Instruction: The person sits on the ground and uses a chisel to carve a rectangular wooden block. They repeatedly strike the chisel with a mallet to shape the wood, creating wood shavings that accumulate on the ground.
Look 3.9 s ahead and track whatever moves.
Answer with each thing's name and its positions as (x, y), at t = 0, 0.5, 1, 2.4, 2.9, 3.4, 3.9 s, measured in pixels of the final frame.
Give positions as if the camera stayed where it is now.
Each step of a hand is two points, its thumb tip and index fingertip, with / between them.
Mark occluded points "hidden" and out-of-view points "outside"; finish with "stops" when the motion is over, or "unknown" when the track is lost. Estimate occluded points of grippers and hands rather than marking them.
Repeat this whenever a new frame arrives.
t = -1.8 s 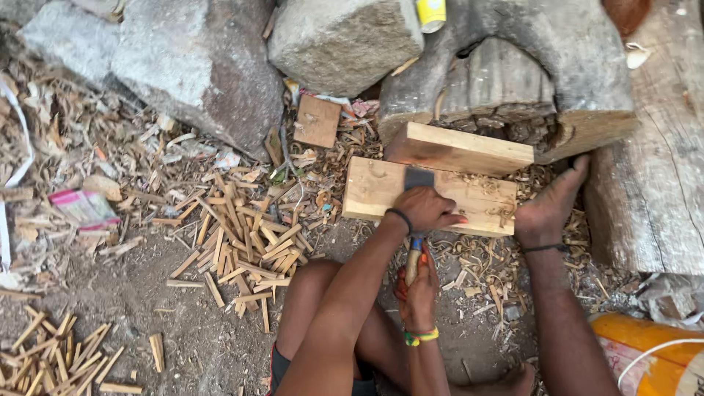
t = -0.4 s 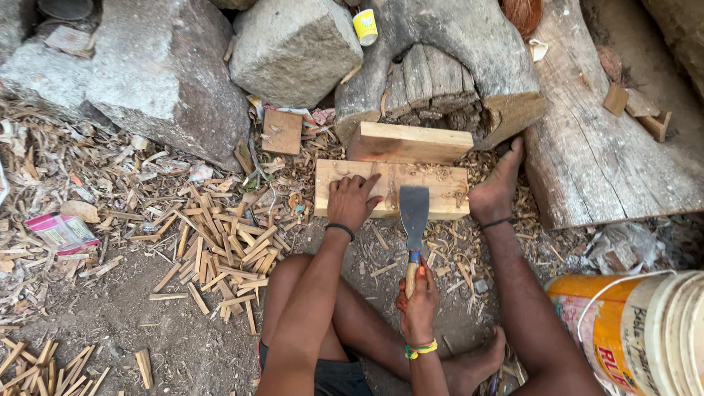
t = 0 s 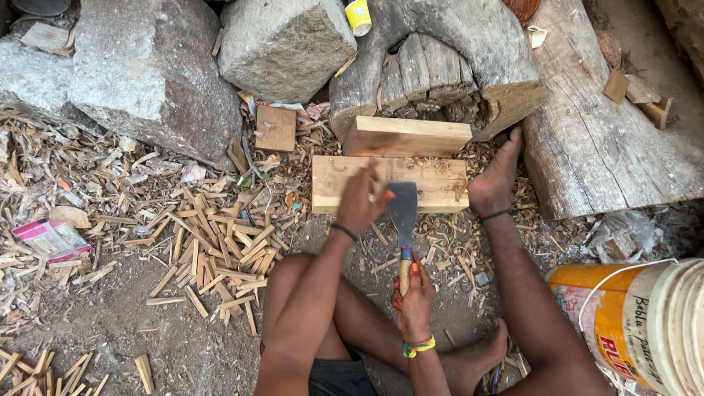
wide-bladed chisel with wooden handle: (405, 238) (391, 239) (390, 236) (388, 229) (386, 213) (415, 222) (409, 243)
left hand: (394, 190)/(381, 163) (429, 226)/(424, 208) (422, 216)/(416, 214) (423, 218)/(413, 219) (421, 201)/(413, 202) (396, 203)/(388, 194) (360, 179)/(355, 175)
right hand: (416, 265)/(411, 251) (406, 268)/(399, 254) (401, 264)/(394, 253) (402, 257)/(388, 256) (394, 237)/(381, 244) (419, 246)/(407, 247) (418, 265)/(405, 266)

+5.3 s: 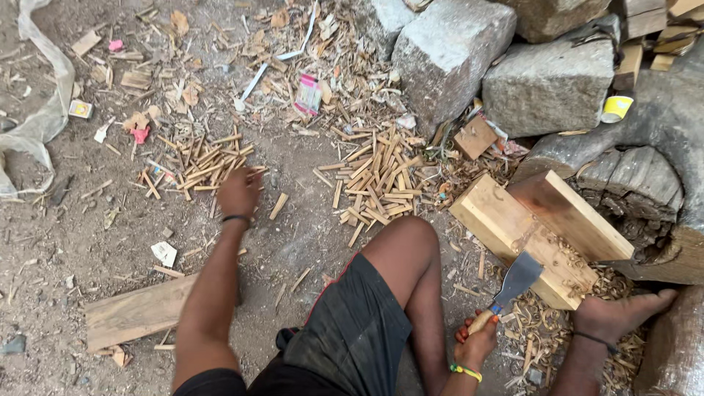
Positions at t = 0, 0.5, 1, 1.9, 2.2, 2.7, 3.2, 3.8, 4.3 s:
wide-bladed chisel with wooden handle: (503, 298) (493, 293) (489, 294) (489, 295) (488, 294) (485, 296) (483, 297) (486, 295) (486, 292)
small wooden peg: hidden hidden hidden (353, 149) (354, 155) (425, 192) (483, 223) (494, 218) (508, 224)
left hand: (256, 180)/(252, 171) (353, 172)/(348, 168) (348, 171)/(344, 166) (352, 162)/(352, 156) (366, 160)/(362, 156) (462, 205)/(453, 204) (499, 216)/(488, 210) (493, 232)/(499, 203) (498, 238)/(509, 201)
right hand: (499, 317)/(478, 310) (490, 315)/(471, 309) (487, 314)/(467, 309) (485, 317)/(465, 311) (483, 316)/(464, 311) (481, 321)/(462, 314) (480, 321)/(462, 317) (481, 319)/(463, 314) (481, 314)/(465, 313)

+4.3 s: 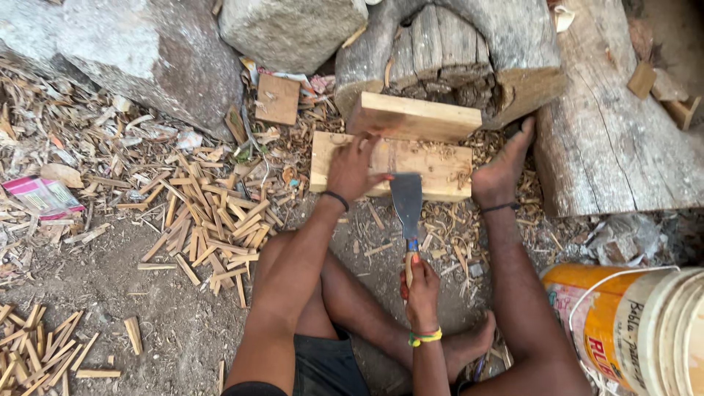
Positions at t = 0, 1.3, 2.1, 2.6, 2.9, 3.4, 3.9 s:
wide-bladed chisel with wooden handle: (410, 232) (399, 230) (393, 222) (396, 200) (397, 205) (428, 231) (414, 227)
small wooden peg: (389, 157) (389, 157) (389, 157) (384, 159) (381, 160) (375, 161) (393, 156)
left hand: (390, 179)/(376, 136) (434, 225)/(417, 218) (431, 214)/(418, 208) (434, 190)/(418, 189) (427, 187)/(420, 187) (386, 175)/(375, 151) (404, 178)/(387, 143)
right hand: (418, 257)/(405, 264) (411, 257)/(397, 264) (401, 256)/(387, 262) (397, 227)/(383, 240) (411, 228)/(394, 236) (434, 253)/(417, 261) (422, 255)/(408, 262)

